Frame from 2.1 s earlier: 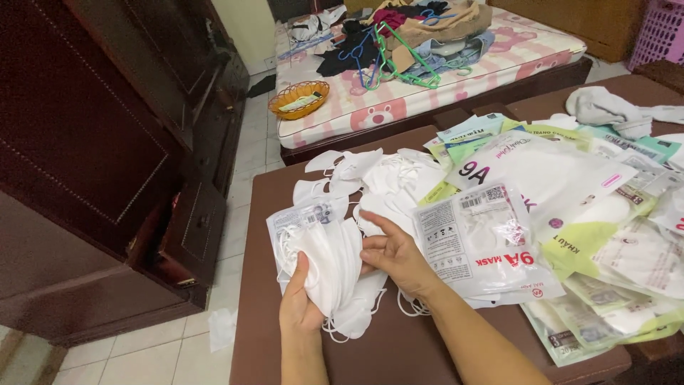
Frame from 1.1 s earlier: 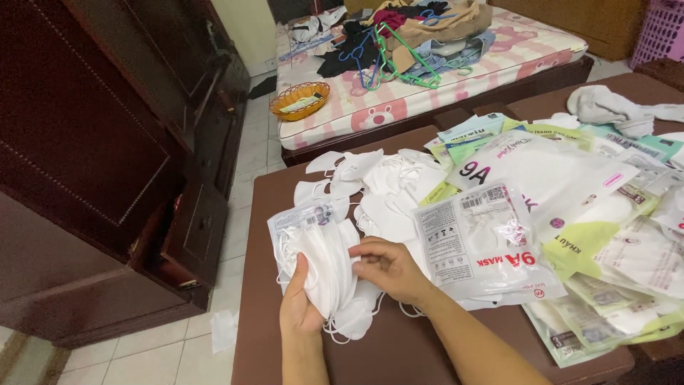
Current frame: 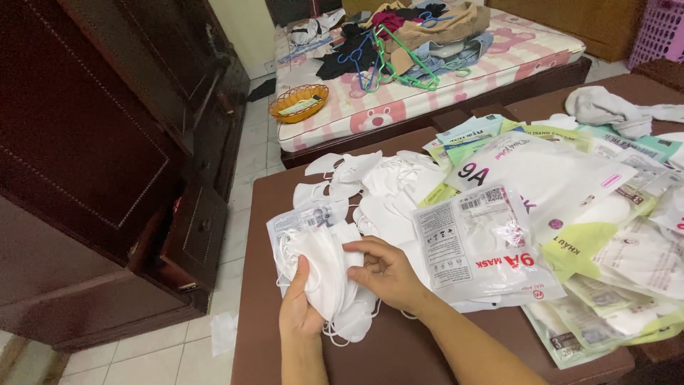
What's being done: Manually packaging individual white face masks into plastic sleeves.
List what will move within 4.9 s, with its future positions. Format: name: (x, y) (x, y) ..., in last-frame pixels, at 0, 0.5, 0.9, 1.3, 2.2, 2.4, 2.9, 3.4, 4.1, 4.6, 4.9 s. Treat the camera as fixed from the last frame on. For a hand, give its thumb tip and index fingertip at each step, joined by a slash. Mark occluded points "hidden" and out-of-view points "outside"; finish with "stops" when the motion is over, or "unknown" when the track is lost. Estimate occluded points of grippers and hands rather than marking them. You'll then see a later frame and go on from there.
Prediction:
stack of white face masks: (325, 269) (325, 269) (326, 270) (326, 269) (327, 270) (327, 270) (327, 270) (327, 270) (342, 264) (359, 250) (358, 258)
clear sleeve with purple 9A MASK print: (299, 228) (299, 228) (299, 228) (299, 228) (299, 228) (299, 228) (299, 228) (299, 228) (299, 228) (303, 239) (265, 244)
left hand: (302, 256)/(321, 244) (303, 256)/(324, 244) (303, 256)/(322, 244) (304, 256)/(318, 244) (306, 257)/(317, 251) (305, 257)/(320, 245) (307, 257)/(317, 250) (307, 258)/(317, 251) (323, 259)/(304, 252) (302, 272)/(269, 263) (255, 278)/(242, 276)
right hand: (349, 271)/(344, 250) (355, 262)/(343, 243) (354, 261)/(350, 237) (350, 266)/(344, 248) (347, 272)/(344, 251) (350, 267)/(344, 250) (353, 261)/(346, 249) (357, 259)/(348, 230) (354, 263)/(361, 227) (374, 243)/(373, 227) (375, 251)/(370, 232)

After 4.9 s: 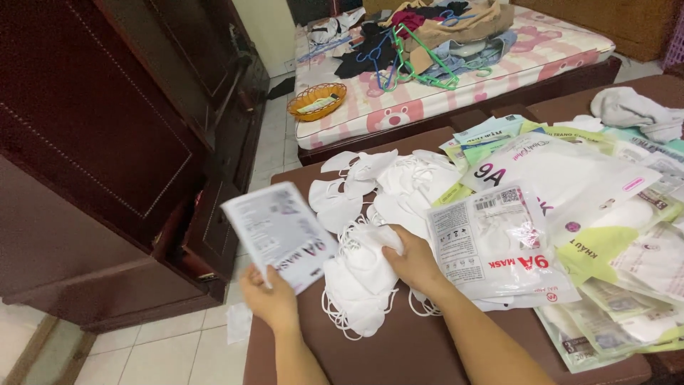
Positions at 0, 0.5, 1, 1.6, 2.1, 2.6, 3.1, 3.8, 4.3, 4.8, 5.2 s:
stack of white face masks: (370, 255) (373, 258) (386, 226) (368, 267) (365, 260) (349, 243) (325, 241) (364, 223) hidden hidden hidden
clear sleeve with purple 9A MASK print: (280, 236) (318, 242) (314, 244) (311, 240) (314, 244) (320, 245) (310, 250) (347, 239) (346, 250) (429, 212) (503, 251)
left hand: (269, 269)/(257, 267) (321, 273)/(304, 258) (328, 274)/(331, 262) (337, 263)/(338, 258) (348, 263)/(350, 252) (366, 269)/(369, 262) (358, 269)/(357, 273) (372, 275)/(352, 247) (334, 262)/(338, 254) (327, 254)/(322, 251) (434, 277)/(410, 234)
right hand: (386, 247)/(382, 229) (386, 250)/(382, 229) (402, 228)/(406, 205) (380, 256)/(372, 241) (371, 258)/(374, 246) (371, 260)/(368, 259) (359, 266)/(369, 273) (368, 267)/(369, 273) (380, 239)/(389, 215) (469, 221)/(481, 184) (557, 219)/(557, 193)

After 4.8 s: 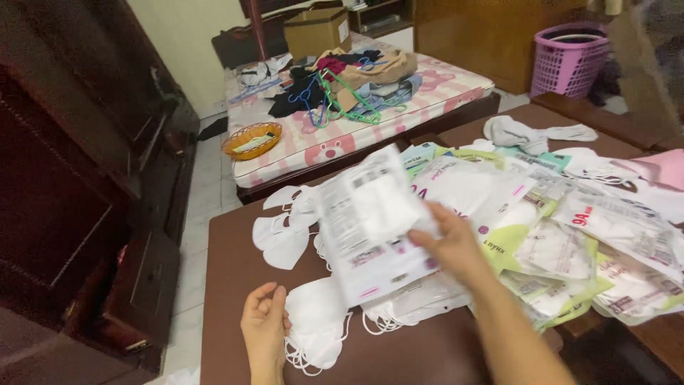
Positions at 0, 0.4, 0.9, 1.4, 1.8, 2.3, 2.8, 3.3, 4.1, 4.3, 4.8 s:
clear sleeve with purple 9A MASK print: (374, 228) (438, 253) (424, 305) stops
bunch of teal and green mask sleeves: (422, 155) (422, 155) (422, 155) (411, 176) (395, 133) (232, 261) (254, 291) stops
loose stack of white face masks: (316, 321) (316, 321) (316, 321) (316, 321) (316, 321) (316, 321) (316, 321) (272, 345) outside outside outside
left hand: (281, 289)/(276, 287) (387, 293)/(360, 256) (424, 338)/(414, 316) (428, 334)/(415, 315) (443, 360)/(447, 325) (441, 337)/(432, 302) unknown
right hand: (410, 235)/(415, 201) (478, 224)/(475, 202) (369, 195)/(373, 168) (392, 180)/(399, 181) (427, 124)/(420, 102) (292, 288)/(260, 282) (321, 321)/(293, 306) (353, 324)/(342, 307) (339, 284)/(334, 260) (342, 319)/(335, 285) (353, 339)/(332, 293)

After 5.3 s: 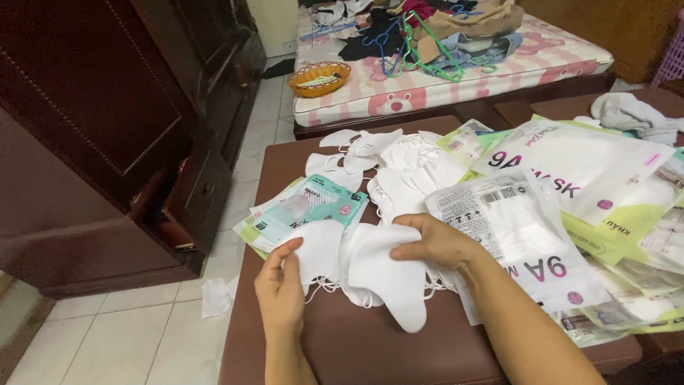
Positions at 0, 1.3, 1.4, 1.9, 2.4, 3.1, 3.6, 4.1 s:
clear sleeve with purple 9A MASK print: (516, 242) (516, 242) (516, 242) (516, 242) (516, 242) (516, 241) (590, 184) (571, 252)
white face mask: (387, 269) (316, 261) (322, 275) hidden hidden hidden hidden hidden
white face mask: hidden (384, 233) (372, 247) (320, 265) (323, 267) hidden hidden hidden
white face mask: hidden hidden hidden (366, 255) (394, 221) hidden hidden hidden
left hand: (292, 257)/(305, 245) (281, 256)/(290, 242) (297, 251)/(302, 242) (282, 262)/(290, 247) (291, 257)/(300, 247) (292, 251)/(295, 259) (291, 251)/(292, 255) (285, 254)/(288, 256)
right hand: (391, 256)/(389, 244) (410, 209)/(405, 210) (396, 218)/(392, 218) (376, 261)/(379, 234) (416, 216)/(413, 210) (434, 282)/(423, 233) (512, 215)/(518, 181) (388, 205)/(408, 151)

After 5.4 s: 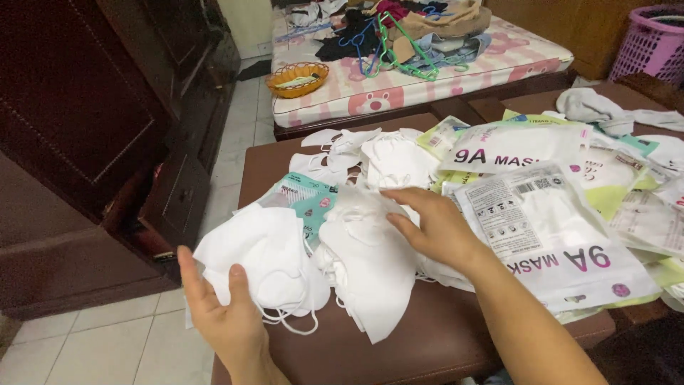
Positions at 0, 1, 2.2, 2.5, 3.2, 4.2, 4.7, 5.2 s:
loose stack of white face masks: (256, 262) (364, 294) (364, 294) (288, 269) (287, 269) (295, 269) (304, 264) (311, 266)
bundle of white face masks: (366, 262) (369, 277) stops
white face mask: hidden hidden hidden (372, 287) (368, 287) (355, 292) (390, 227) (315, 261)
left hand: (235, 270)/(189, 256) (345, 274)/(349, 261) (358, 274)/(361, 279) (268, 270)/(220, 239) (263, 273)/(269, 255) (269, 271)/(276, 252) (284, 264)/(289, 247) (292, 261)/(280, 246)
right hand: (390, 220)/(381, 196) (395, 260)/(389, 260) (391, 260)/(385, 248) (412, 302)/(378, 286) (397, 297)/(403, 298) (365, 305)/(332, 299) (413, 205)/(415, 201) (376, 267)/(369, 242)

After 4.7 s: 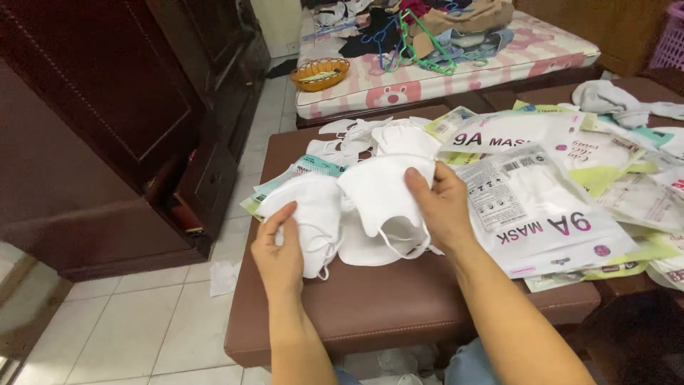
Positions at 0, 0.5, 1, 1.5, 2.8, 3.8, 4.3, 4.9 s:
loose stack of white face masks: (308, 219) (315, 223) (311, 227) (343, 207) (344, 241) (351, 241) (357, 246) (306, 226)
white face mask: (387, 195) (319, 221) (314, 225) hidden hidden hidden hidden hidden
white face mask: hidden (371, 230) (387, 209) (343, 201) hidden hidden hidden hidden
white face mask: hidden hidden hidden hidden hidden (374, 249) (357, 251) (308, 228)
left hand: (291, 217)/(295, 204) (298, 218)/(289, 205) (288, 229)/(295, 213) (343, 214)/(331, 200) (325, 225)/(324, 224) (320, 220)/(330, 224) (352, 228)/(351, 228) (298, 221)/(290, 213)
right hand: (408, 174)/(411, 172) (375, 233)/(371, 212) (392, 218)/(392, 185) (371, 218)/(350, 200) (378, 218)/(373, 203) (393, 211)/(387, 207) (370, 236)/(386, 182) (388, 228)/(377, 211)

